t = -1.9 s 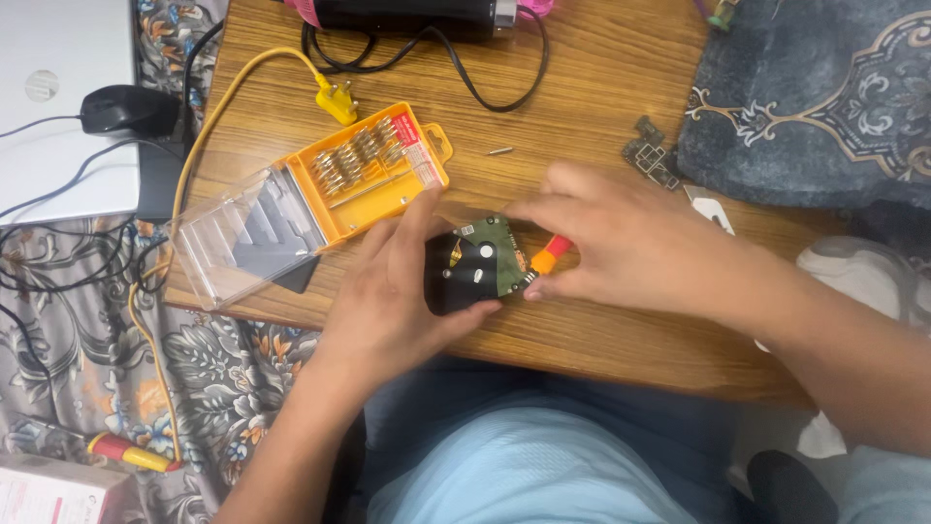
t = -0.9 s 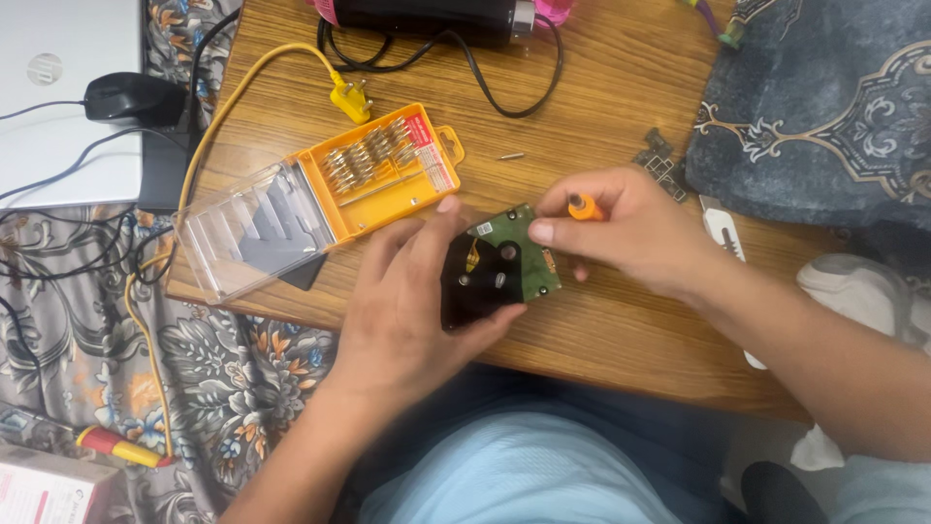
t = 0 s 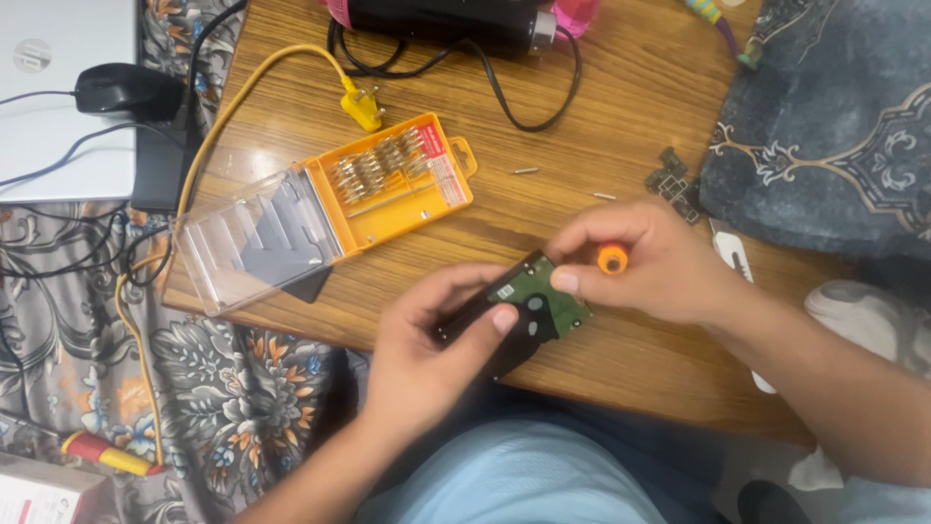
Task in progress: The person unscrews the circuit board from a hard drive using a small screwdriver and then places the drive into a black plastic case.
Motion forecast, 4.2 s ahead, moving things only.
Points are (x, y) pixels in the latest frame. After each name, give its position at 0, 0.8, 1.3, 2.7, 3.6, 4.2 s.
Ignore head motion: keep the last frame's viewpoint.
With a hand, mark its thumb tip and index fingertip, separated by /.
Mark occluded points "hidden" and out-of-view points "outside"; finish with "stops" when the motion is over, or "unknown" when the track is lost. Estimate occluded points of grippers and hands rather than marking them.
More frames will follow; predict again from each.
black hard drive with green circuit board: (515, 316) (517, 338) (518, 347) (497, 282) (497, 297) (513, 289)
orange and red screwdriver: (612, 259) (650, 323) (660, 324) (654, 153) (563, 260) (581, 284)
small metal screwdriver bit: (524, 170) (524, 170) (524, 170) (524, 170) (517, 266) (517, 277)
left hand: (509, 316)/(510, 276) (524, 340)/(510, 297) (523, 352)/(510, 311) (515, 303)/(479, 237) (501, 275)/(492, 254) (497, 283)/(500, 271)
right hand: (561, 282)/(553, 266) (579, 324)/(554, 286) (593, 307)/(560, 286) (611, 165)/(607, 153) (528, 282)/(527, 264) (568, 316)/(572, 263)

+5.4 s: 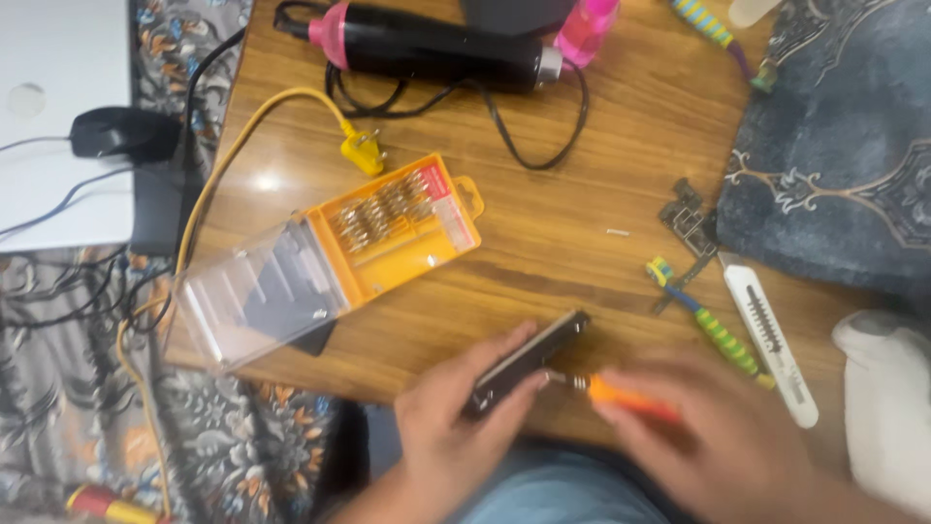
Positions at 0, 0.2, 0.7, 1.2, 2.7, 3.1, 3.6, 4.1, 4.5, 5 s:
black hard drive with green circuit board: (527, 364) (526, 391) (524, 384) (527, 391) (534, 393) stops
orange and red screwdriver: (623, 396) (600, 437) (595, 479) (588, 484) (590, 494) (602, 480) (598, 494) (610, 472) (592, 472) (604, 474)
small metal screwdriver bit: (556, 377) (562, 409) (551, 443) (548, 450) (550, 458) (549, 447) (549, 460) (556, 436) (549, 442) (552, 435)
left hand: (540, 378)/(515, 334) (545, 385)/(515, 363) (539, 380)/(515, 348) (539, 390)/(518, 349) (542, 401)/(526, 360) (539, 400)/(526, 362) (539, 391)/(528, 357) stops
right hand: (613, 421)/(618, 377) (597, 446)/(622, 424) (621, 464)/(610, 469) (600, 476)/(593, 499) (605, 466)/(601, 496) (584, 492)/(593, 453) (599, 467)/(592, 498) (581, 478)/(613, 439) (596, 491)/(585, 460) (579, 481)/(592, 445)

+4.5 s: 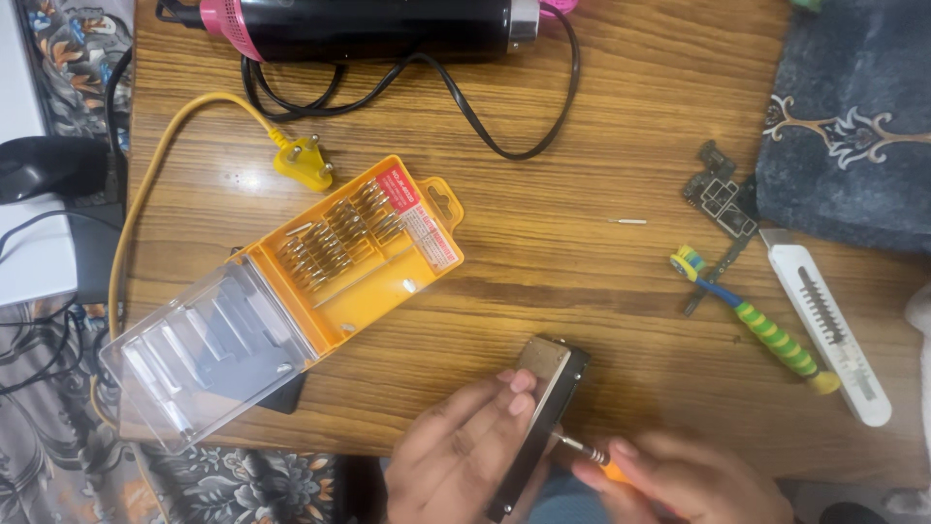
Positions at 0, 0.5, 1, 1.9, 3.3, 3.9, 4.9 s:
black hard drive with green circuit board: (541, 426) (543, 426) (546, 429) (545, 436) (548, 438) (506, 413) (514, 332)
orange and red screwdriver: (617, 470) (631, 485) (626, 480) (604, 486) (616, 494) (636, 486) (791, 309)
small metal screwdriver bit: (567, 441) (569, 444) (569, 447) (571, 457) (571, 467) (576, 438) hidden
left hand: (552, 413)/(527, 392) (552, 416)/(528, 394) (555, 414)/(526, 395) (565, 441)/(533, 414) (568, 437)/(528, 417) (542, 408)/(500, 380) (544, 394)/(453, 279)
right hand: (623, 490)/(609, 459) (602, 494)/(615, 452) (598, 483)/(586, 453) (597, 484)/(606, 458) (610, 509)/(601, 478) (622, 424)/(593, 435) (724, 303)/(722, 283)

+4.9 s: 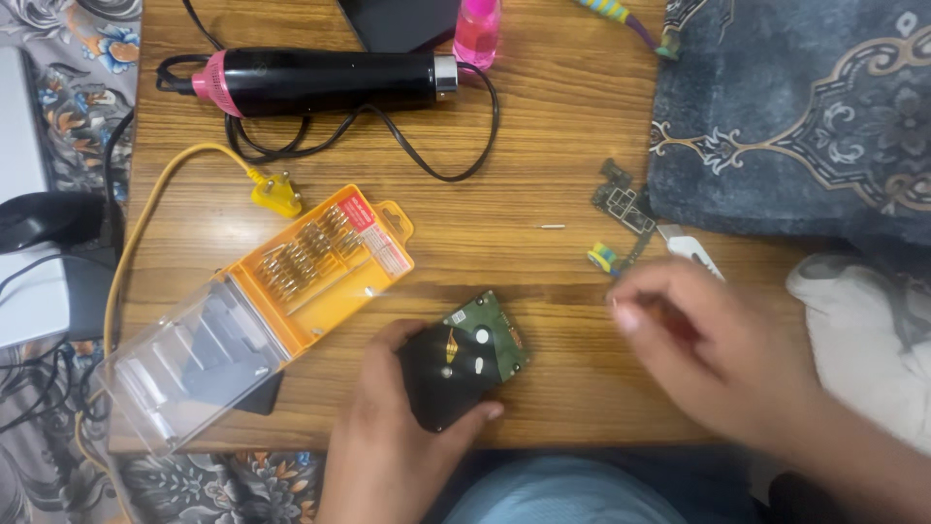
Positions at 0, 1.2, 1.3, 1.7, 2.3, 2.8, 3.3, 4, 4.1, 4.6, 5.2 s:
black hard drive with green circuit board: (463, 360) (479, 386) (475, 390) (477, 392) (498, 422) (505, 428) (506, 429) (510, 429) stops
orange and red screwdriver: (672, 317) hidden hidden hidden (629, 479) (612, 487) (609, 484) (606, 486) (607, 490) (598, 478) (597, 468)
small metal screwdriver bit: (551, 226) hidden hidden hidden (539, 424) (523, 429) stops
left hand: (493, 413)/(408, 317) (500, 403)/(445, 361) (495, 397)/(441, 360) (496, 404)/(442, 366) (501, 422)/(474, 387) (502, 426)/(485, 399) (502, 426)/(487, 399) (508, 432)/(490, 404) stops
right hand: (624, 318)/(623, 302) (571, 292)/(562, 267) (582, 315)/(575, 292) (641, 374)/(612, 341) (561, 450)/(564, 419) (538, 448)/(561, 427) (537, 444)/(563, 427) (540, 446)/(562, 429) (545, 446)/(561, 431) (537, 439)/(558, 426) (537, 439)/(556, 423)

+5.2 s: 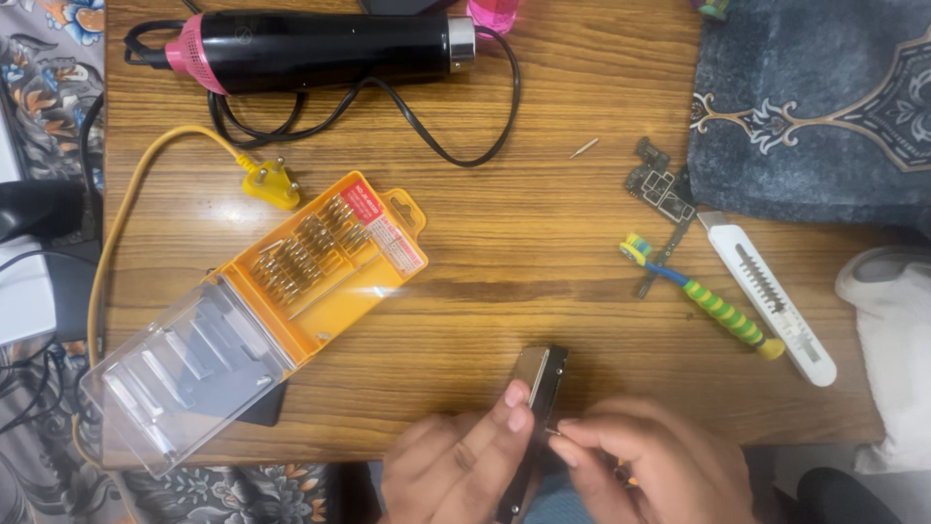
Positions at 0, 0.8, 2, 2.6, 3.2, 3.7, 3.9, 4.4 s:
black hard drive with green circuit board: (534, 431) (510, 412) (491, 368) (493, 367) (512, 363) (505, 410) stops
orange and red screwdriver: (626, 475) (663, 462) hidden hidden (593, 413) (605, 462) (603, 471) (600, 476)
small metal screwdriver bit: (553, 431) (580, 426) (530, 395) (531, 399) (526, 394) (538, 414) (537, 424) (537, 428)
left hand: (526, 427)/(515, 410) (522, 429)/(491, 390) (508, 400)/(506, 383) (501, 401)/(506, 387) (513, 403)/(495, 360) (511, 407)/(485, 371) (515, 407)/(490, 373) (517, 407)/(491, 379)
right hand: (557, 440)/(579, 424) (592, 441)/(604, 417) (585, 436)/(563, 373) (582, 424)/(560, 395) (580, 434)/(577, 387) (579, 466)/(594, 423) (572, 468)/(594, 433) (569, 474)/(582, 436)

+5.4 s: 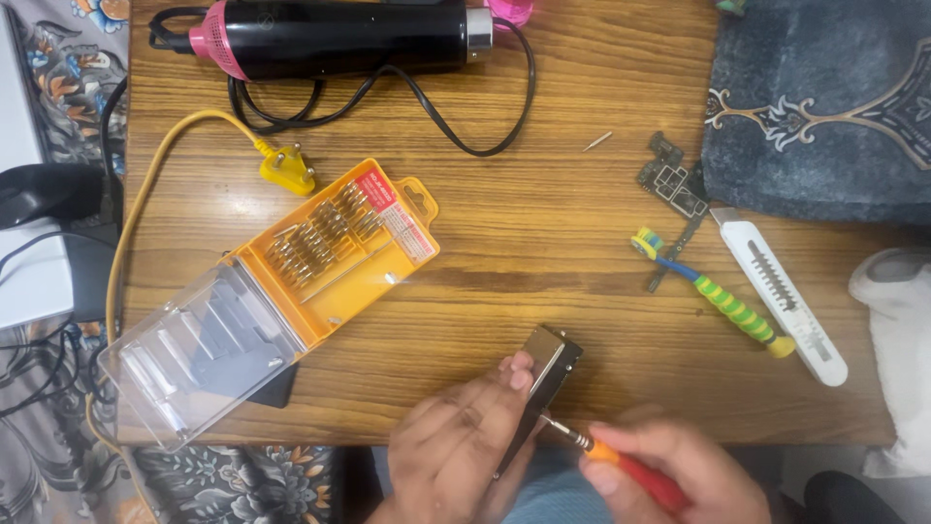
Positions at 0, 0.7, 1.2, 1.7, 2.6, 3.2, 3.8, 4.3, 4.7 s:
black hard drive with green circuit board: (535, 397) (534, 399) (531, 398) (529, 398) (523, 393) (485, 356) (481, 362) (487, 394) (486, 398)
orange and red screwdriver: (628, 469) (616, 457) (615, 468) (611, 456) (583, 434) (640, 410) (594, 429) (582, 464) (584, 466)
small metal screwdriver bit: (557, 425) (554, 420) (551, 420) (547, 416) (539, 409) (585, 372) (516, 375) (511, 408) (514, 415)
left hand: (530, 415)/(521, 371) (518, 409)/(512, 369) (525, 405)/(509, 367) (521, 404)/(509, 366) (516, 394)/(499, 362) (476, 372)/(455, 334) (485, 376)/(467, 330) (491, 400)/(459, 355) (490, 406)/(461, 365)
right hand: (601, 479)/(602, 437) (588, 470)/(588, 437) (575, 471)/(585, 424) (614, 431)/(577, 454) (594, 437)/(575, 432) (629, 425)/(624, 382) (554, 424)/(563, 383) (546, 453)/(558, 419) (550, 455)/(568, 429)

